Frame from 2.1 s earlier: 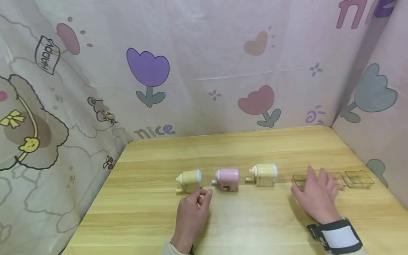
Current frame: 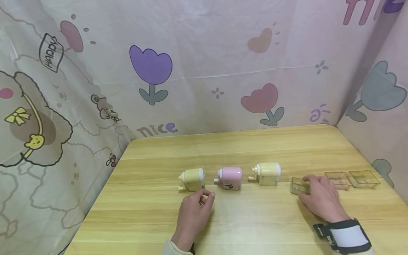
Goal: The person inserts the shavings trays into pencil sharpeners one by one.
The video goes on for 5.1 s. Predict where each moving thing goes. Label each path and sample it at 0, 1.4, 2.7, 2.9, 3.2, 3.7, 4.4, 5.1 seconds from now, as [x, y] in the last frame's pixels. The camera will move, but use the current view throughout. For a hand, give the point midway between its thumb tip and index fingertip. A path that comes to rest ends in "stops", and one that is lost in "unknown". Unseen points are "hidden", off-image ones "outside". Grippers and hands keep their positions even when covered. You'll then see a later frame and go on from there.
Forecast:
yellow pencil sharpener: [192, 178] [192, 178] [192, 178] [192, 178] [192, 178] [194, 180] [203, 188] [223, 199]
clear yellowish shavings tray: [301, 186] [289, 191] [275, 199] stops
left hand: [209, 197] [208, 197] [198, 189] [190, 186] [189, 181] [190, 186] [195, 191] [216, 201]
right hand: [302, 189] [287, 194] [275, 202] stops

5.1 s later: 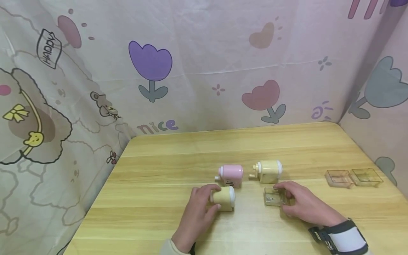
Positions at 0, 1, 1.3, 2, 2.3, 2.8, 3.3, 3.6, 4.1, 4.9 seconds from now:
clear yellowish shavings tray: [275, 197] [271, 200] [267, 200] [257, 199] [252, 199] [247, 200] [244, 201] [242, 200] stops
right hand: [276, 199] [272, 202] [268, 201] [258, 200] [253, 200] [248, 202] [244, 202] [242, 202] [240, 203] [236, 202]

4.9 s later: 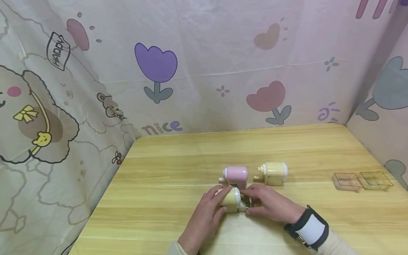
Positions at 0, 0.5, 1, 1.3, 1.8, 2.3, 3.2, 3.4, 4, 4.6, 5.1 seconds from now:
right hand: [240, 203] [238, 204] [235, 204] [235, 204] [234, 205] [234, 205] [233, 204] [233, 204] [231, 206] [230, 203] [230, 203]

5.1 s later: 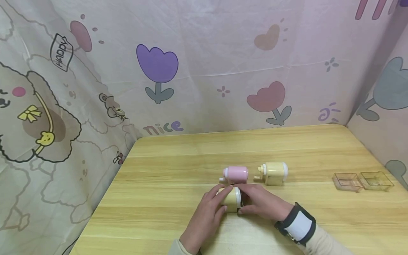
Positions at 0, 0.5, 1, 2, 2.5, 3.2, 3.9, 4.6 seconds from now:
yellow pencil sharpener: [231, 200] [231, 200] [231, 200] [231, 199] [232, 199] [230, 199] [203, 185] [199, 186]
left hand: [226, 199] [226, 199] [226, 199] [226, 199] [226, 199] [225, 199] [197, 185] [230, 205]
right hand: [230, 202] [230, 202] [230, 202] [229, 203] [229, 204] [233, 203] [279, 196] [326, 173]

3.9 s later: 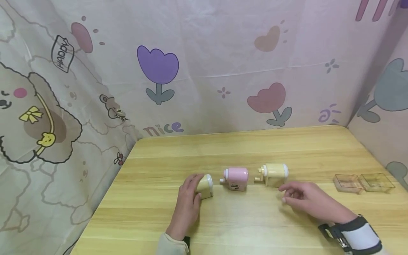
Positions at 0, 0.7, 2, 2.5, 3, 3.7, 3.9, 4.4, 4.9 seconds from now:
clear pink shavings tray: [348, 183] [348, 183] [335, 183] [326, 182] [316, 186] [305, 194] [301, 198] [289, 206] [280, 210]
left hand: [197, 186] [230, 207] [229, 212] [228, 212] unknown
right hand: [279, 197] [326, 174] [339, 183] [328, 184] [318, 188] [307, 196] [303, 200] [292, 209] [283, 213]

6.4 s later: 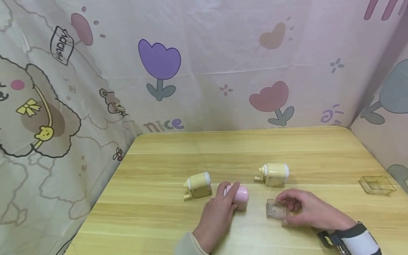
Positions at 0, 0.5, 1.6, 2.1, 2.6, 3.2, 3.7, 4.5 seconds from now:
clear pink shavings tray: [277, 210] [276, 209] [267, 205] [261, 206] [257, 207] [255, 207] stops
right hand: [279, 214] [278, 213] [270, 208] [263, 208] [257, 209] [255, 208] [251, 207] [246, 207]

